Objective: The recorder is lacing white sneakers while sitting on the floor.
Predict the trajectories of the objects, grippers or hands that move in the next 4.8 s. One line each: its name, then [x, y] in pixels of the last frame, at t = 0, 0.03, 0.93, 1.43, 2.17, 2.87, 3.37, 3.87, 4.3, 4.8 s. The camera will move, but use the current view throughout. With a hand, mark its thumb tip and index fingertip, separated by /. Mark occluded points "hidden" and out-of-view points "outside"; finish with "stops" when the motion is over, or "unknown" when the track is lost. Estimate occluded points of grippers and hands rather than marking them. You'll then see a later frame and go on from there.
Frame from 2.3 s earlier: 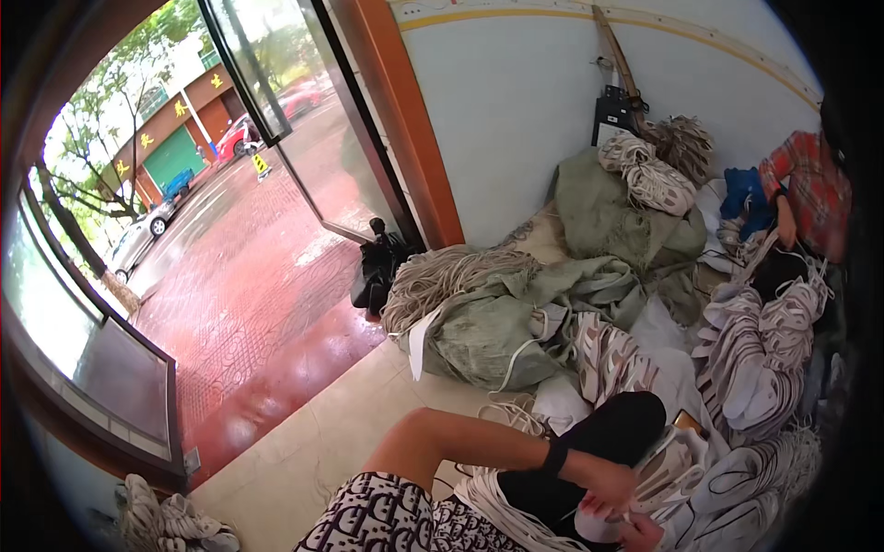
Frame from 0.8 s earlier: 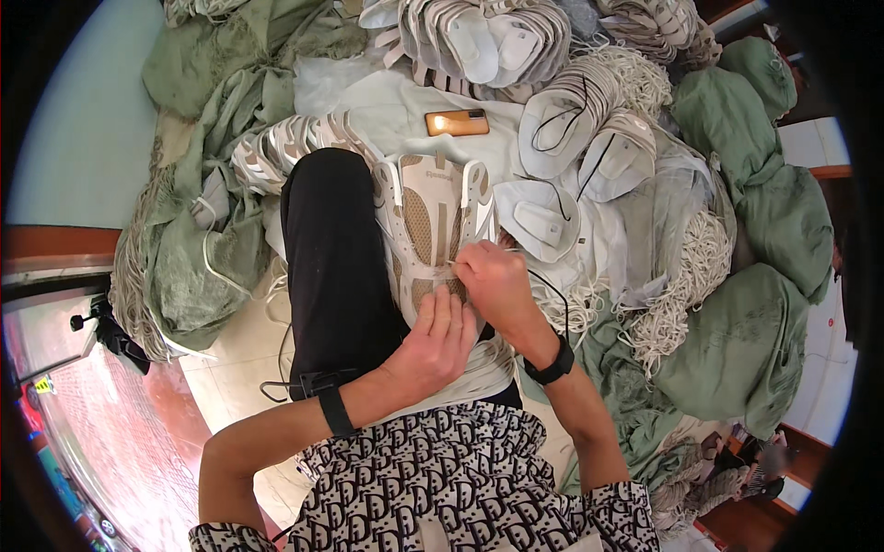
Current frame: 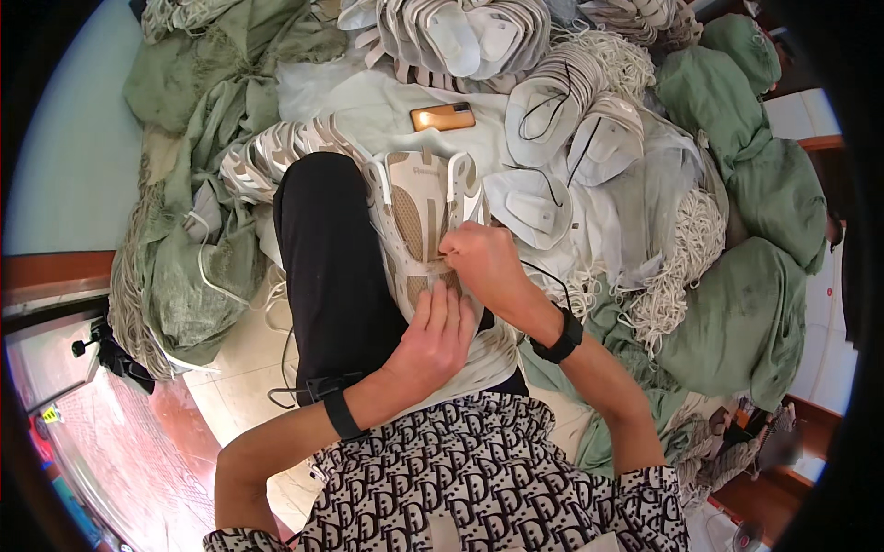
white and beige sneaker upper: [425, 241] [425, 243] [434, 241] [438, 243] [450, 252] stops
flat white shoelace: [442, 258] [442, 259] [437, 257] [397, 257] [382, 259] [398, 257] [416, 249] outside outside [402, 408]
left hand: [451, 333]/[458, 298] [451, 333]/[458, 298] [415, 263]/[411, 260] [293, 262]/[289, 277] [65, 266]/[71, 242] unknown
right hand: [452, 254]/[452, 254] [452, 253]/[451, 253] [452, 248]/[448, 239] [445, 262]/[443, 231] [490, 294]/[495, 243] [694, 248]/[690, 225] [839, 237]/[838, 227] unknown

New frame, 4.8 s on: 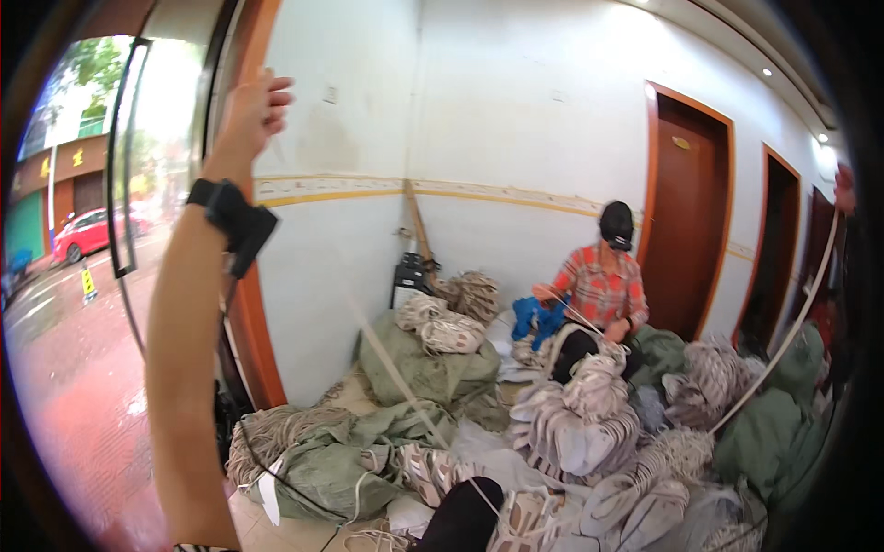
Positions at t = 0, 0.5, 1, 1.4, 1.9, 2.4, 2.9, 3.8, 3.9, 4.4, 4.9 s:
flat white shoelace: [511, 527] [538, 522] [499, 537] [500, 544] [504, 543] [501, 544] [499, 543] [509, 535] [516, 532] [509, 536] [527, 539]
left hand: [273, 71]/[288, 84] [259, 300]/[262, 302] [495, 529]/[497, 529] [490, 540]/[488, 542] [490, 546]/[491, 541] [483, 546]/[485, 537] [486, 544]/[484, 537] [512, 529]/[507, 531] [512, 517]/[509, 523] [513, 533]/[514, 537] [524, 529]/[525, 534]

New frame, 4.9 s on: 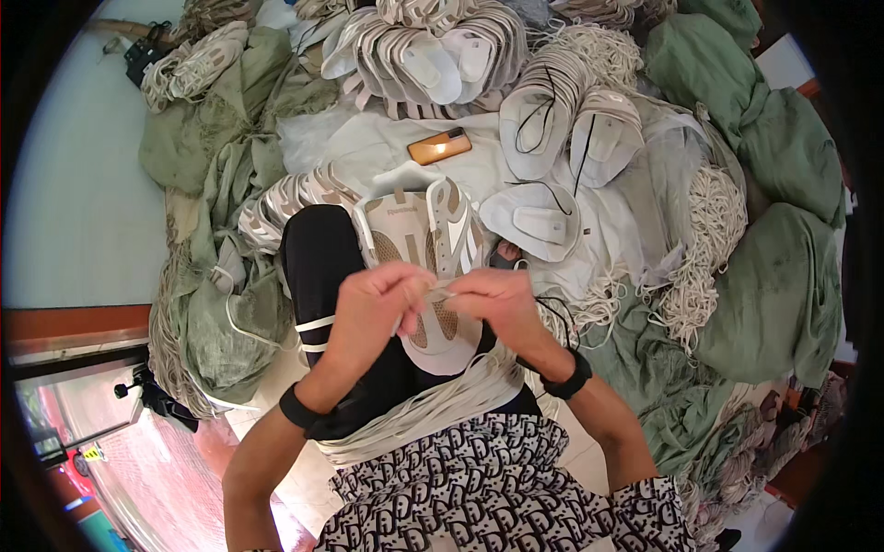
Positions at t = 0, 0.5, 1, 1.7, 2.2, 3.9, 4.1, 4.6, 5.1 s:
flat white shoelace: [437, 291] [438, 286] [440, 293] [441, 288] [444, 289] [427, 292] [427, 292] [421, 294] [409, 283]
left hand: [417, 279]/[425, 283] [431, 263]/[432, 270] [436, 283]/[438, 267] [436, 277]/[439, 267] [438, 275]/[442, 263] [446, 265]/[444, 270] [446, 267]/[440, 275] [415, 253]/[413, 262] [401, 239]/[421, 228]
right hand: [453, 295]/[455, 293] [458, 290]/[459, 297] [455, 296]/[461, 301] [455, 293]/[465, 296] [454, 295]/[457, 295] [461, 282]/[474, 283] [460, 282]/[475, 284] [455, 287]/[460, 273] [428, 265]/[435, 253]

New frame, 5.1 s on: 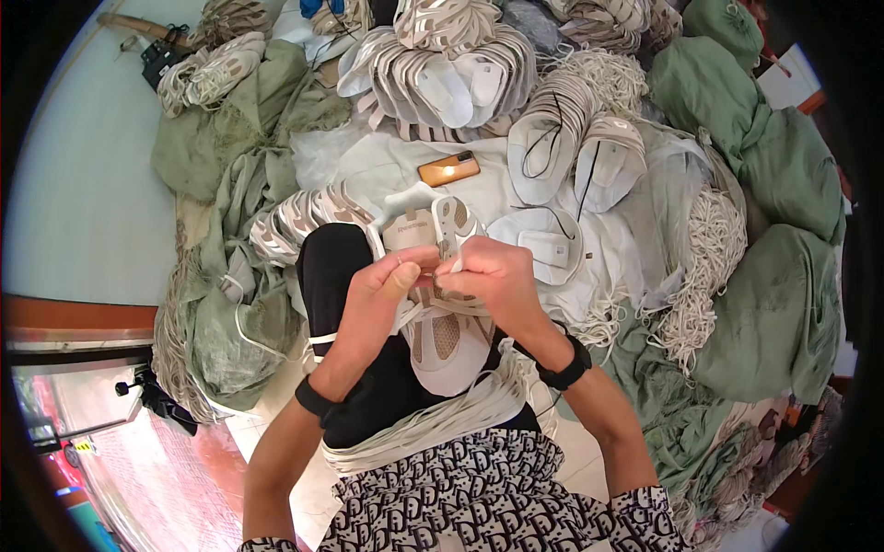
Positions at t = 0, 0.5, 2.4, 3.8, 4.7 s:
flat white shoelace: [421, 304] [435, 312] [452, 270] [480, 245] [509, 243]
left hand: [415, 262]/[433, 252] [430, 263]/[433, 248] [401, 326]/[403, 314] [454, 301]/[456, 296] [481, 318]/[486, 310]
right hand: [440, 287]/[446, 276] [428, 278]/[430, 266] outside outside [593, 36]/[639, 77]

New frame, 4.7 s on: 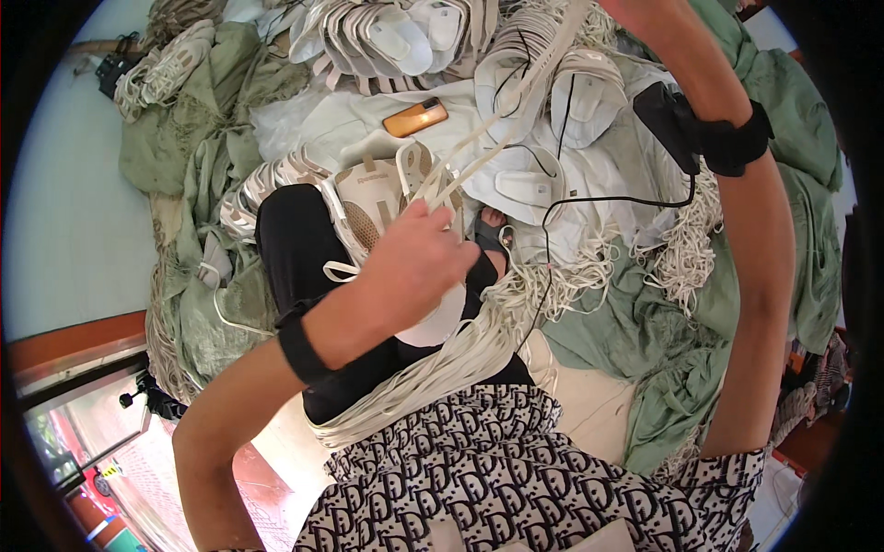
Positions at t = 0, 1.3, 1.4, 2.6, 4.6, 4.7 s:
white and beige sneaker upper: [405, 248] [420, 240] [418, 241] [435, 231] [423, 236] [423, 236]
flat white shoelace: [456, 172] [424, 191] [393, 199] [451, 206] [399, 241] [402, 240]
left hand: [449, 266]/[453, 257] [446, 251]/[450, 239] [449, 249]/[450, 240] [453, 363]/[448, 320] [66, 394]/[73, 388] [75, 361]/[83, 354]

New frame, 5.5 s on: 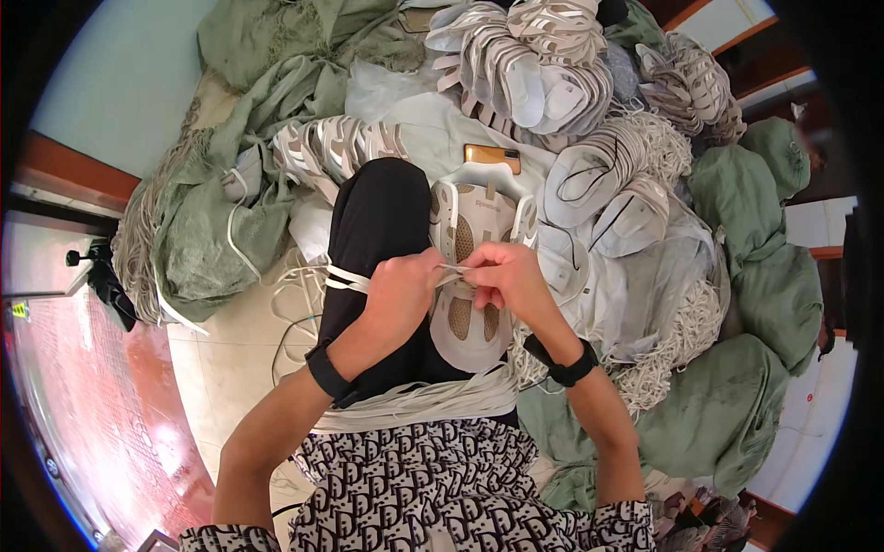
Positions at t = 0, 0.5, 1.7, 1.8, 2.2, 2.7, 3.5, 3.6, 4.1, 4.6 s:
white and beige sneaker upper: [477, 273] [470, 277] [457, 274] [456, 274] [452, 273] [452, 275] [454, 278] [456, 277] [457, 279] [477, 281]
flat white shoelace: [453, 273] [454, 280] [486, 292] [492, 291] [480, 295] [484, 293] [463, 283] [464, 282] [497, 291] [458, 281]
left hand: [437, 269]/[431, 269] [431, 276]/[431, 268] [468, 277]/[462, 276] [489, 269]/[482, 267] [486, 263]/[481, 266] [490, 270]/[493, 270] [452, 222]/[455, 215] [454, 239]/[460, 234] [491, 273]/[485, 270] [468, 196]/[475, 189]
right hand: [472, 271]/[469, 275] [471, 277]/[469, 281] [507, 290]/[505, 291] [507, 292]/[506, 292] [503, 284]/[509, 285] [502, 289]/[509, 288] [503, 286]/[508, 268] [502, 286]/[508, 272] [512, 285]/[518, 279] [462, 275]/[466, 272]

